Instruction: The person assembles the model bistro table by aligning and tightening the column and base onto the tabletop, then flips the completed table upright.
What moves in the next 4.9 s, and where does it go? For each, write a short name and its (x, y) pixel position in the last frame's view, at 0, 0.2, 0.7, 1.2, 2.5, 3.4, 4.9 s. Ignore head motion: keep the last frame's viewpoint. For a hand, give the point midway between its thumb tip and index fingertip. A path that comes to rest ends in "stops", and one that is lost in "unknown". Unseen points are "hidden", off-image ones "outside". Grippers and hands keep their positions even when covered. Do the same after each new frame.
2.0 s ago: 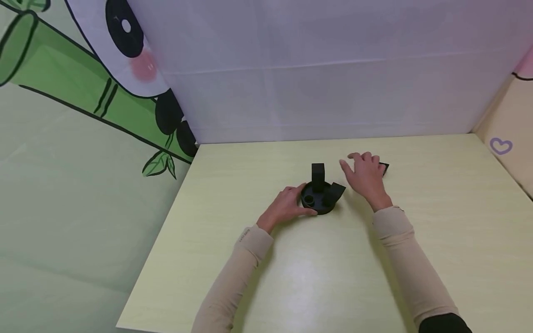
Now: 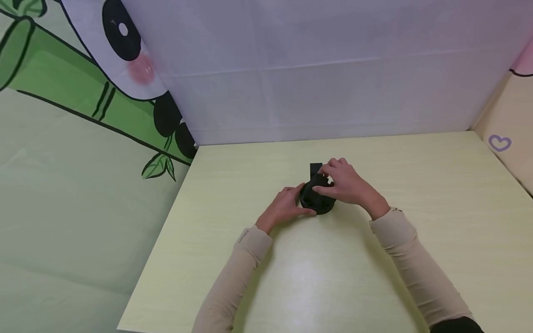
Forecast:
black table leg: (316, 188) (314, 191) (312, 188) (313, 188) (313, 192) (311, 194) (302, 192)
right hand: (310, 182) (308, 186) (303, 184) (304, 182) (310, 192) (304, 194) (294, 189)

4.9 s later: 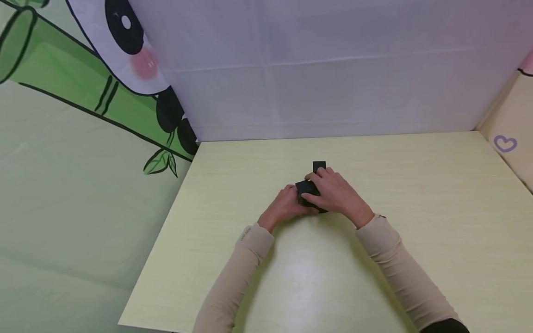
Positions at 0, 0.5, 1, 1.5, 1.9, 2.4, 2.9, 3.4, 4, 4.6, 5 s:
black table leg: (306, 191) (310, 184) (310, 182) (312, 185) (315, 185) (318, 183) (319, 184) stops
left hand: (308, 200) (311, 197) (310, 197) (308, 195) (307, 194) (310, 188) stops
right hand: (298, 187) (305, 181) (304, 179) (306, 179) (308, 178) (314, 178) (316, 180) (318, 183) (313, 185) stops

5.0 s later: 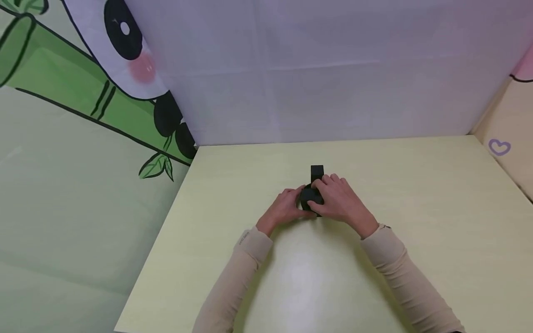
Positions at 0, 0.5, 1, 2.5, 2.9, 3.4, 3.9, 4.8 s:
left hand: (305, 200) (305, 203) (301, 208) (300, 209) (302, 209) (296, 211) stops
right hand: (304, 196) (301, 200) (294, 199) (291, 198) (292, 196) (342, 181) (324, 213) (322, 213)

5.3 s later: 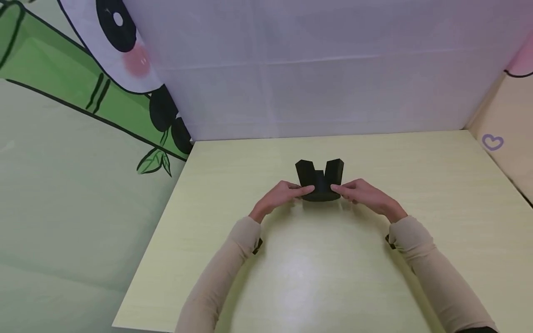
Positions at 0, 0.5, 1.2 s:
black round tabletop with legs: (321, 191) (327, 182) (328, 181)
left hand: (302, 193) (306, 180) (307, 178)
right hand: (331, 196) (334, 178) (334, 180)

